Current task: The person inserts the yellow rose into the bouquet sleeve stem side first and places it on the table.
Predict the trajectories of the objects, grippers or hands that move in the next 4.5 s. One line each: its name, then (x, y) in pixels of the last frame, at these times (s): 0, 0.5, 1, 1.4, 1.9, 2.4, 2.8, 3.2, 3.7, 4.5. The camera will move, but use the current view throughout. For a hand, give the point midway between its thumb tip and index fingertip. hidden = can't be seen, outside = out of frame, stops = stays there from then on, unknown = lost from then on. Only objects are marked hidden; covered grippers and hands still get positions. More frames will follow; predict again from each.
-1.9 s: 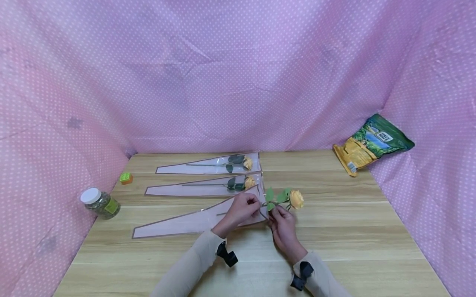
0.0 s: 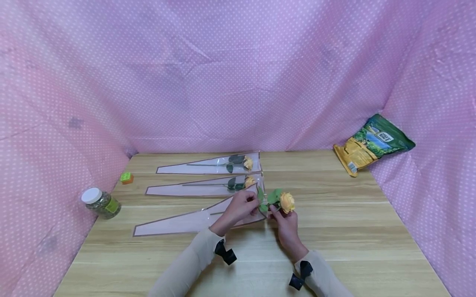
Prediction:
yellow rose: (277, 198) (274, 199) (271, 200) (272, 200) (273, 200) (271, 202) (267, 202) stops

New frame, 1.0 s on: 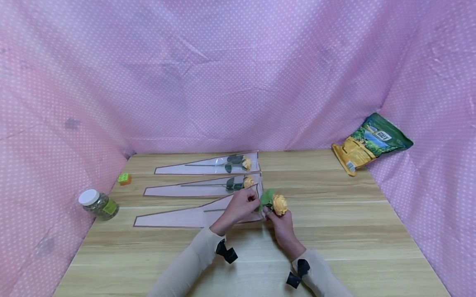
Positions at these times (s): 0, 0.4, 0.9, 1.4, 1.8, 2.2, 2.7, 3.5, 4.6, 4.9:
left hand: (256, 206) (255, 206) (256, 206) (257, 207) (258, 207) (259, 209) (253, 205) (248, 211) stops
right hand: (265, 207) (268, 205) (280, 205) (279, 203) (274, 205) (272, 207) (273, 207) (273, 206) stops

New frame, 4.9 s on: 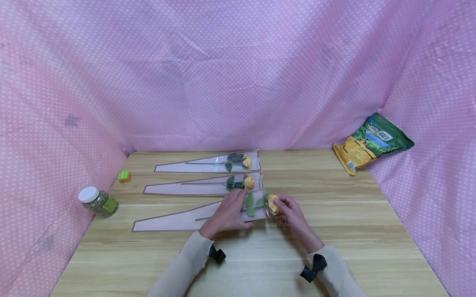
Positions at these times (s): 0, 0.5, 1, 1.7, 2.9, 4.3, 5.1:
yellow rose: (263, 205) (261, 206) (261, 206) (258, 205) (254, 205) stops
right hand: (274, 202) (272, 205) (270, 202) (267, 203) (265, 209) (264, 207) (261, 203)

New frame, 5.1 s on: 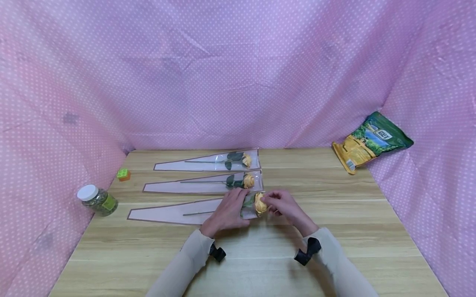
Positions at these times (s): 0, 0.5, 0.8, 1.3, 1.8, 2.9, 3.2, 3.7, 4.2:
right hand: (261, 201) (260, 202) (260, 201) (259, 203) (259, 203) (262, 207) (266, 210) (260, 219) (264, 219)

